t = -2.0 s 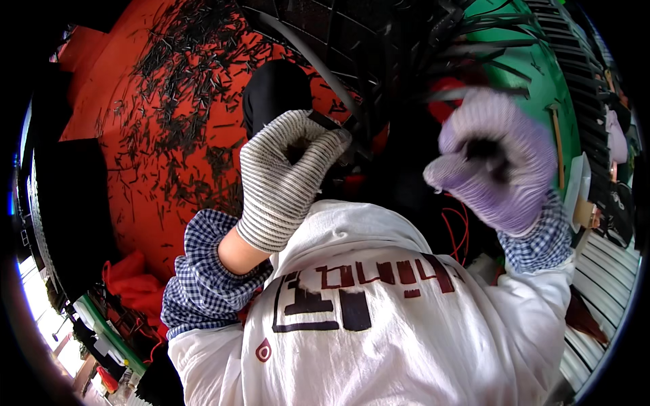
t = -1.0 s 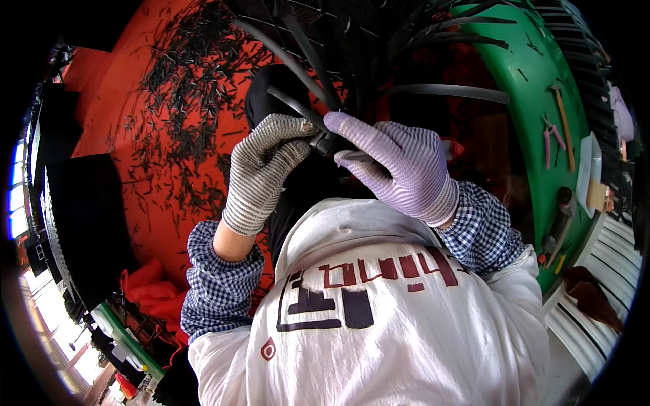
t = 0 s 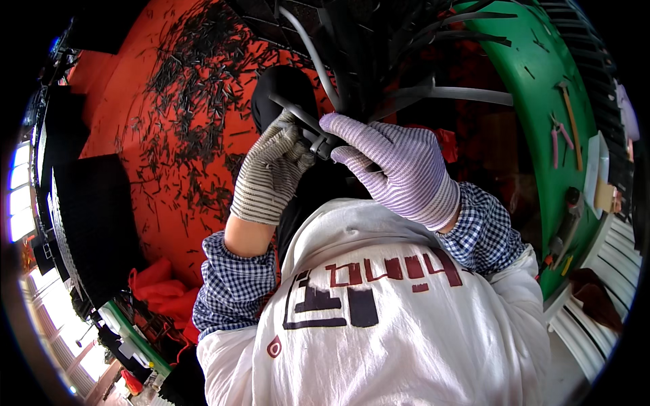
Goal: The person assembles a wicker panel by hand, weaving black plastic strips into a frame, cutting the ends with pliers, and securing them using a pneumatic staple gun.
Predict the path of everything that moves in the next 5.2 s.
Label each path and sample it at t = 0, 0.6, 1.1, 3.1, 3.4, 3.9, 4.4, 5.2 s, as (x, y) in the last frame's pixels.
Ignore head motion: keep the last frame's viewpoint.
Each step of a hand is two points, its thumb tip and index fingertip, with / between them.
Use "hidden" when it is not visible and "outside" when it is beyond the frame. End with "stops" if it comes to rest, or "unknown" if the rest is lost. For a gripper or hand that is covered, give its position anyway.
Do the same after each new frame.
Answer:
black woven wicker panel: (345, 41) (326, 48) (331, 48) outside outside outside (329, 1) (293, 21)
left hand: (291, 128)/(303, 116) (298, 118)/(313, 119) (268, 131)/(303, 114) (351, 145)/(337, 126) (344, 148)/(335, 130) (347, 148)/(336, 131) (344, 150)/(335, 135) (244, 173)/(239, 165)
right hand: (341, 155)/(328, 120) (342, 165)/(336, 137) (367, 149)/(362, 130) (552, 82)/(554, 78) (529, 88)/(536, 78) (487, 13)/outside (469, 16)/(452, 4) outside

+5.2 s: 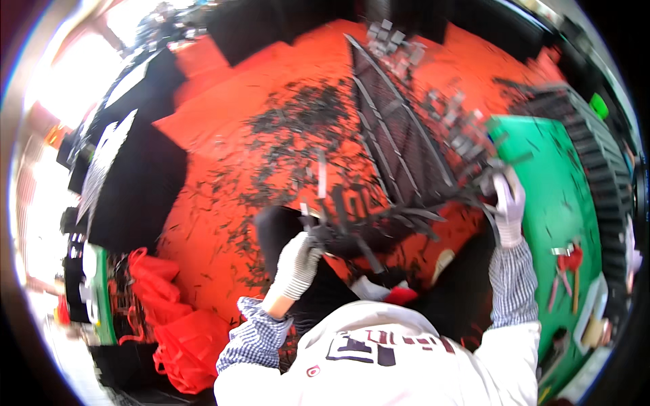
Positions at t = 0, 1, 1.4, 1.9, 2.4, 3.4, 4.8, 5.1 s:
black woven wicker panel: (406, 162) (406, 173) (400, 178) (404, 195) (399, 192) (402, 197) (404, 147) (423, 150)
left hand: (319, 247)/(319, 240) (316, 245)/(317, 240) (322, 244)/(321, 235) (312, 212)/(312, 198) (317, 197)/(307, 175) (309, 169)/(318, 170) (364, 65)/(367, 58) (398, 137)/(385, 145)
right hand: (495, 175)/(491, 167) (464, 201)/(453, 187) (457, 202)/(445, 186) (453, 223)/(448, 203) (443, 227)/(439, 211) (436, 224)/(437, 207) (380, 262)/(375, 250) (399, 273)/(396, 266)

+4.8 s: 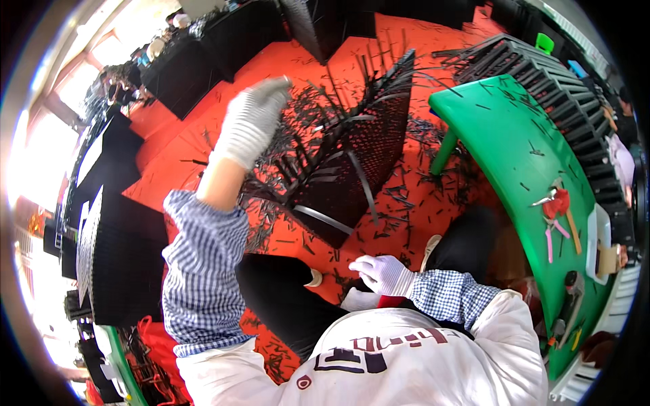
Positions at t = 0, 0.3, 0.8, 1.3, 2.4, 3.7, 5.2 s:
black woven wicker panel: (340, 162) (361, 157) (338, 194) (334, 222) (355, 258) (366, 258) (343, 256)
left hand: (275, 98)/(278, 88) (338, 150)/(330, 161) (260, 204)/(258, 193) (222, 211)/(225, 199) (415, 262)/(415, 245) (418, 289)/(413, 266) (419, 273)/(412, 253)
right hand: (360, 274)/(352, 265) (385, 275)/(380, 270) (408, 249)/(403, 243) (434, 227)/(440, 216) (435, 276)/(436, 254) (430, 302)/(428, 293) (424, 234)/(431, 228)

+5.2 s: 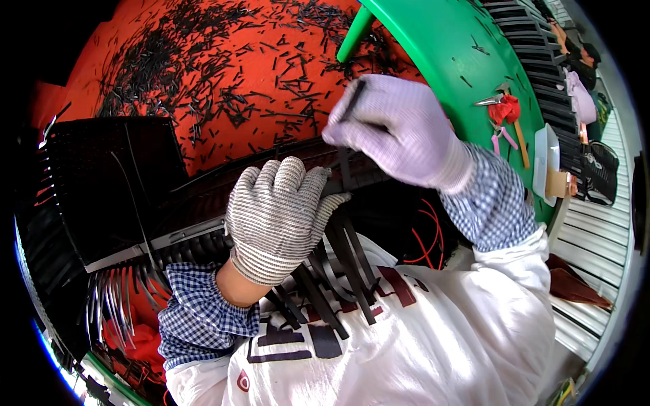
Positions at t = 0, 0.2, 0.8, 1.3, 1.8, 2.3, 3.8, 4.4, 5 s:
black woven wicker panel: (203, 203) (203, 201) (195, 200) (187, 193) (177, 191) (183, 193) (191, 189) (237, 169) (236, 153)
left hand: (333, 196)/(318, 169) (335, 191)/(327, 159) (322, 174)/(325, 148) (337, 177)/(352, 137) (331, 156)/(345, 142) (323, 134)/(329, 123) (328, 145)/(309, 129) (310, 104)/(309, 98) (304, 81)/(296, 82)
right hand: (331, 143)/(344, 132) (315, 126)/(328, 122) (331, 206)/(322, 190) (357, 182)/(339, 167) (341, 175)/(320, 174) (347, 184)/(342, 161) (306, 100)/(322, 91) (383, 188)/(379, 167) (509, 203)/(524, 204)

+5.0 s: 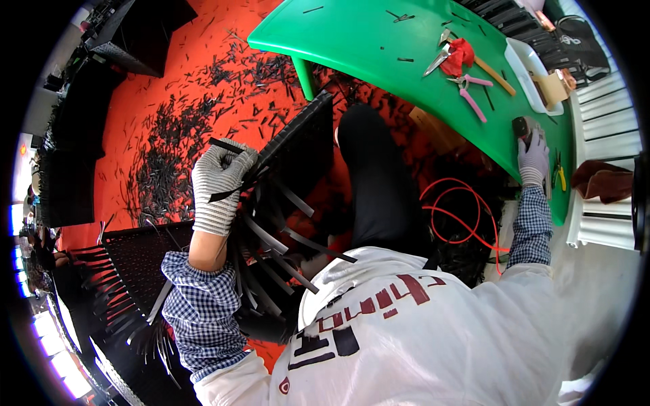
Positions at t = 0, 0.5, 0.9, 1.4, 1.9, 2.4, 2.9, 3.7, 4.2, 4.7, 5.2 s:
black woven wicker panel: (234, 218) (236, 221) (236, 225) (229, 228) (230, 229) (231, 227) (230, 227) (208, 249) (212, 231) (238, 207) (237, 207)
grey pneumatic staple gun: (528, 142) (538, 140) (553, 105) (336, 210) (323, 219) (322, 216) (348, 200) (519, 128) hidden hidden hidden
left hand: (251, 148)/(248, 151) (254, 146)/(250, 147) (250, 144)/(244, 146) (252, 147)/(241, 157) (252, 146)/(241, 156) (252, 145)/(240, 155) (254, 146)/(243, 157) (137, 218)/(138, 195) (219, 197)/(219, 196) (253, 190)/(239, 183) (246, 191)/(234, 186)
right hand: (521, 135)/(535, 127) (532, 142)/(546, 138) (542, 109)/(536, 106) (366, 219)/(348, 174) (355, 217)/(328, 190) (354, 211)/(327, 186) (380, 201)/(363, 165) (512, 137)/(529, 134) (407, 86)/(404, 73) (455, 72)/(462, 64) (459, 109)/(462, 73)

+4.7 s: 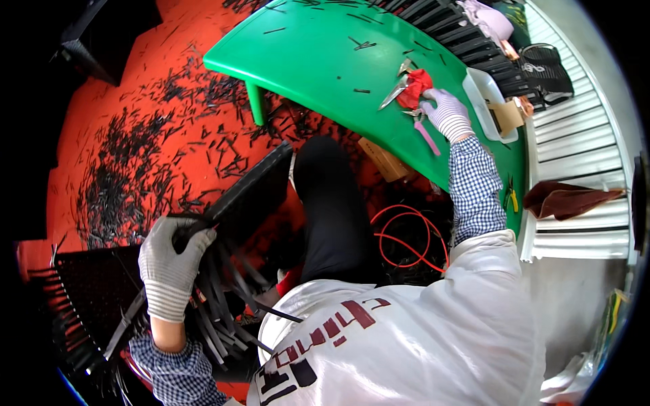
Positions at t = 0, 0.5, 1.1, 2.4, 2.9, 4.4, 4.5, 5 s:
black woven wicker panel: (193, 254) (192, 254) (156, 284) (153, 289) (162, 288) (165, 291) stops
pink-handled cutting pliers: (424, 129) (418, 125) (319, 168) (377, 79) (358, 93) stops
left hand: (206, 231)/(191, 223) (200, 234)/(186, 229) (227, 230)/(199, 221) (220, 223)/(206, 209) (228, 226)/(218, 213) (239, 228)/(230, 205) (234, 227)/(226, 206) (246, 229)/(248, 199)
right hand: (419, 99)/(426, 90) (418, 135)/(424, 98) (340, 169)/(328, 121) (367, 82)/(380, 57) (265, 234)/(243, 229) (206, 178)/(210, 171) (219, 212)/(210, 204) (276, 234)/(258, 225)

